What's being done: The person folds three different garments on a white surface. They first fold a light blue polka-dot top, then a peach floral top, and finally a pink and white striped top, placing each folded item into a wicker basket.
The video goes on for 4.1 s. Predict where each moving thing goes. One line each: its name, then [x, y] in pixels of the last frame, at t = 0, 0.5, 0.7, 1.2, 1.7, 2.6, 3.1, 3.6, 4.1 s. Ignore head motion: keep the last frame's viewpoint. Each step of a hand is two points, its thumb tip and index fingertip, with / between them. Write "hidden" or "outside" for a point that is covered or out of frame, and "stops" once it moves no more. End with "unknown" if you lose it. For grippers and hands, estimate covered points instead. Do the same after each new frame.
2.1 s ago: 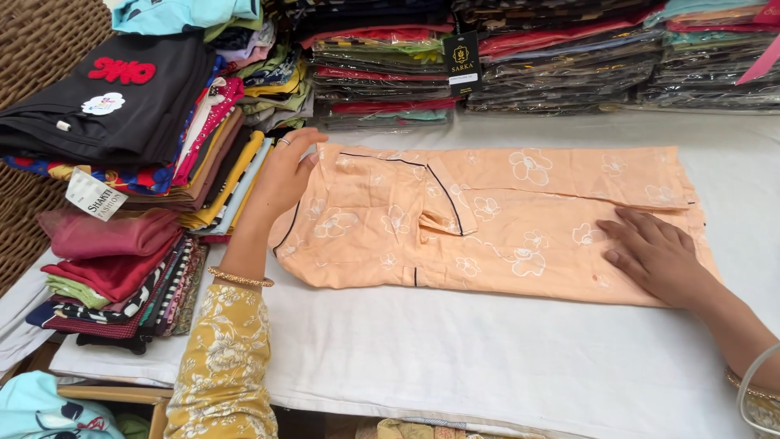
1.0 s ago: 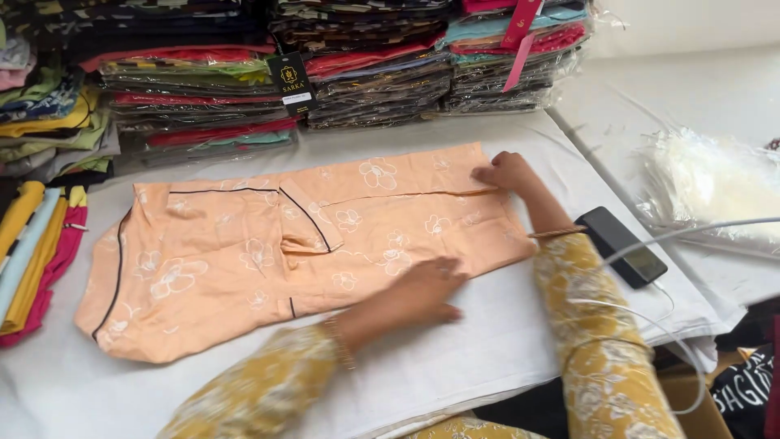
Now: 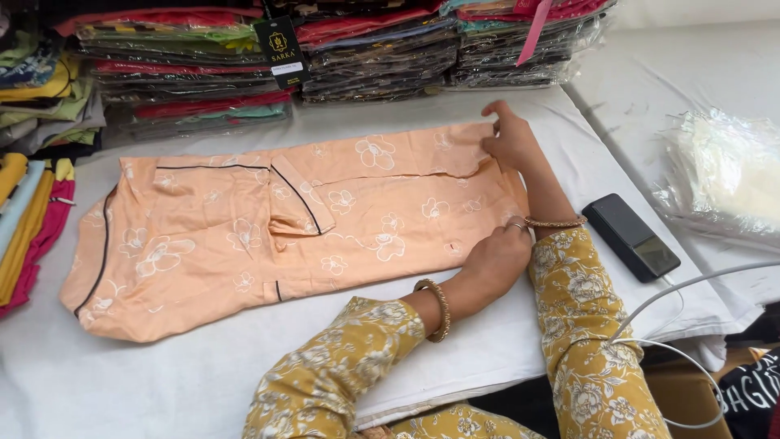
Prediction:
peach floral top: [305, 229] [290, 232] [286, 236] [279, 227] [220, 243] [173, 207] [332, 178] [357, 217] [377, 227]
left hand: [514, 253]/[517, 242] [452, 295]/[446, 279] [468, 285]/[481, 256] [454, 247]/[443, 232] [169, 293]/[147, 281] [51, 276]/[29, 286] [165, 86]/[158, 67] [282, 267]/[296, 262] [274, 215]/[279, 200]
right hand: [481, 147]/[487, 117] [445, 129]/[439, 116] [456, 152]/[438, 140] [445, 147]/[430, 144] [189, 135]/[172, 133] [229, 87]/[229, 55] [427, 87]/[429, 71] [452, 259]/[448, 245] [477, 207]/[475, 200]

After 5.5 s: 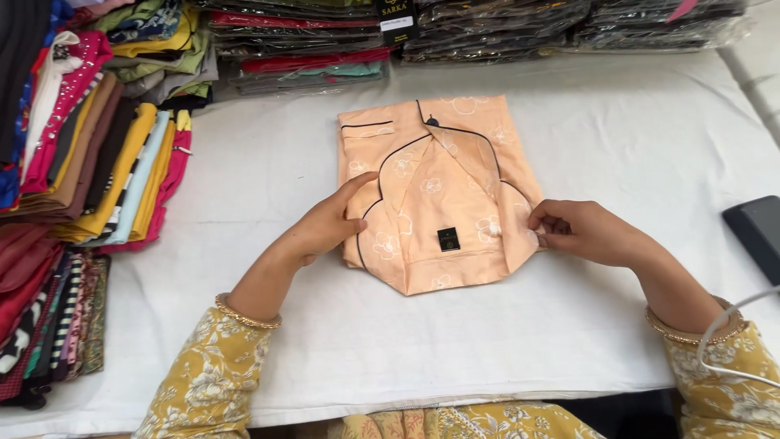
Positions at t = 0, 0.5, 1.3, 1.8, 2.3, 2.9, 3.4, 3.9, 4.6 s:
peach floral top: [436, 193] [432, 199] [397, 177] outside outside outside stops
left hand: [366, 226]/[375, 176] [355, 285]/[357, 253] [251, 138]/[253, 129] outside outside outside unknown
right hand: [541, 237]/[532, 228] [532, 268]/[510, 231] [556, 119]/[554, 92] outside outside [424, 197]/[412, 177] [589, 137]/[597, 129] [566, 133]/[569, 116] [479, 242]/[451, 197]

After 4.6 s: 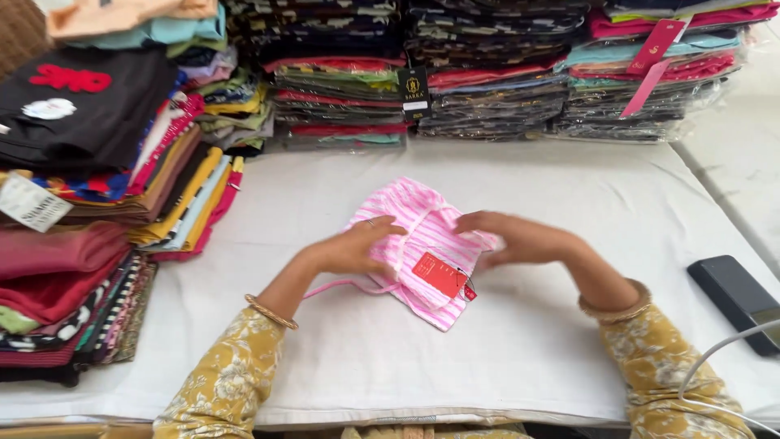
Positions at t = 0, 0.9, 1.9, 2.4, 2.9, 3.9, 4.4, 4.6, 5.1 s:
pink and white striped top: [420, 250] [355, 236] [505, 169] [380, 215] [397, 231] [466, 150] [551, 240] [492, 227] [446, 220]
left hand: [395, 264]/[403, 229] [401, 214]/[401, 180] [471, 185]/[470, 158] [287, 235]/[264, 204] [296, 259]/[303, 249] [293, 133]/[284, 125] [373, 173]/[370, 147] [367, 178]/[360, 161] [336, 244]/[321, 241]
right hand: [479, 261]/[456, 223] [462, 223]/[460, 216] [510, 32]/[510, 27] [411, 247]/[392, 208] [520, 246]/[513, 224] [663, 91]/[663, 83] [724, 118]/[732, 108] [577, 122]/[582, 111] [541, 181]/[543, 170]

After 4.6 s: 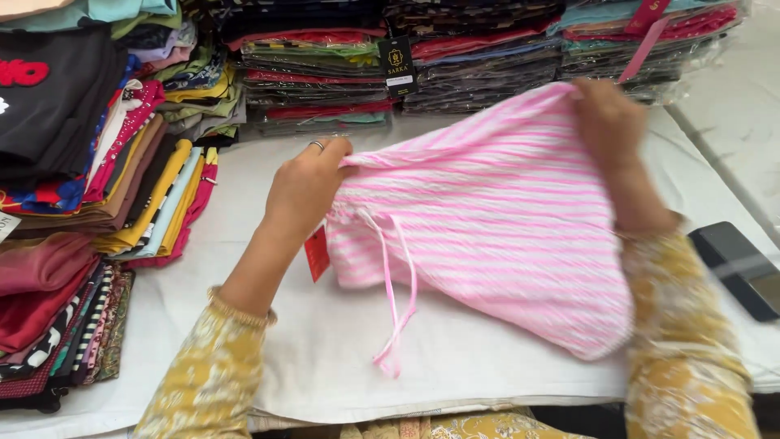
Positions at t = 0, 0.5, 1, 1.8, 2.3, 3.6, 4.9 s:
pink and white striped top: [487, 213] [438, 206] [437, 204] [430, 197] [430, 191] [437, 240] [437, 236]
left hand: [353, 166]/[344, 148] [323, 236]/[307, 233] [331, 245]/[316, 241] [340, 238]/[339, 201] [321, 230]/[322, 201] [373, 169]/[369, 158] [333, 198]/[335, 177]
right hand: [575, 96]/[581, 84] [537, 161]/[538, 149] [536, 135]/[539, 127] [458, 179]/[459, 149] [524, 249]/[509, 237] [465, 182]/[468, 159] [443, 203]/[438, 174]

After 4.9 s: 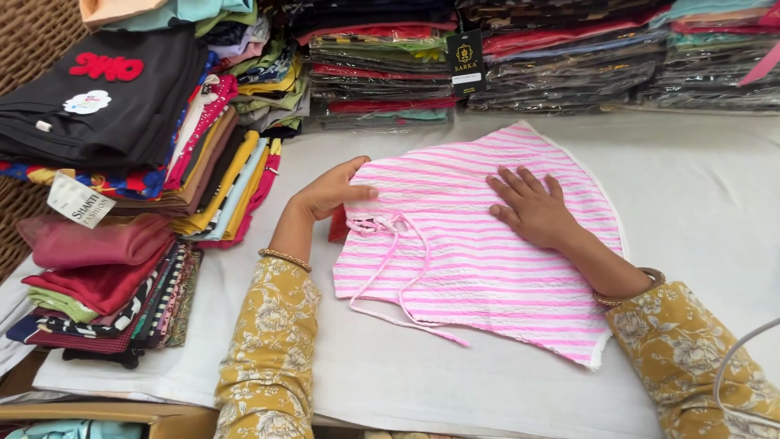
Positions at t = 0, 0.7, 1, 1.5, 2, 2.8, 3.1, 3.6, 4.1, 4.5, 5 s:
pink and white striped top: [481, 244] [484, 239] [478, 238] [478, 235] [471, 237] [466, 226] [462, 227] [474, 220] [495, 224] [496, 235] [486, 213]
left hand: [377, 195]/[381, 173] [402, 187]/[402, 155] [333, 215]/[325, 189] [401, 205]/[408, 179] [409, 215]/[410, 184] [455, 266]/[469, 230] [445, 255]/[447, 252] [367, 314]/[391, 274] [397, 268]/[397, 263] [517, 228]/[542, 200] [396, 279]/[413, 257]
right hand: [493, 210]/[490, 177] [496, 205]/[493, 173] [493, 205]/[492, 173] [492, 205]/[491, 174] [510, 204]/[507, 174] [556, 323]/[543, 277] [581, 328]/[568, 310] [546, 264]/[538, 258] [547, 289]/[542, 279] [544, 290]/[535, 279] [548, 232]/[548, 220]

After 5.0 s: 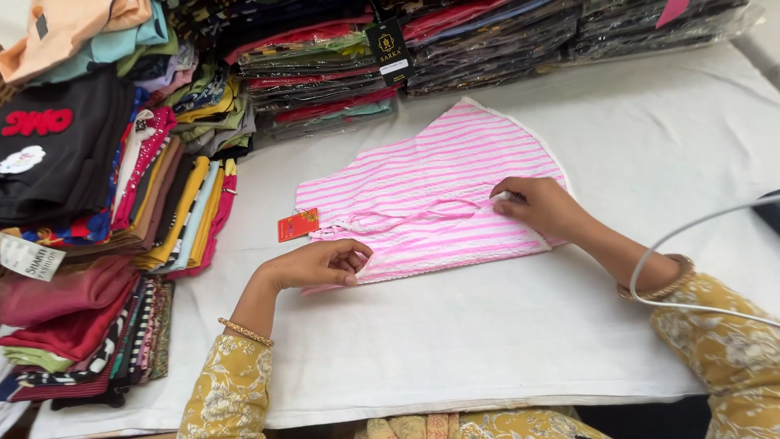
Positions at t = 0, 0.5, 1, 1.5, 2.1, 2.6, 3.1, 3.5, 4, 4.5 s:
pink and white striped top: [433, 201] [424, 210] [418, 200] [410, 206] [435, 205] [427, 202] [411, 219] [412, 222] [417, 218] [419, 219]
left hand: [355, 283]/[371, 258] [333, 289]/[353, 269] [372, 261]/[386, 236] [445, 300]/[451, 243] [354, 186]/[359, 170] [309, 193]/[300, 185] [310, 197]/[303, 183] [304, 197]/[300, 183] [302, 197]/[298, 186] [306, 193]/[307, 199]
right hand: [496, 208]/[496, 196] [491, 209]/[489, 189] [458, 242]/[442, 208] [460, 241]/[445, 207] [469, 160]/[468, 128] [478, 117]/[488, 102] [499, 227]/[490, 199] [483, 218]/[479, 209] [482, 221]/[473, 205] [489, 204]/[484, 197]

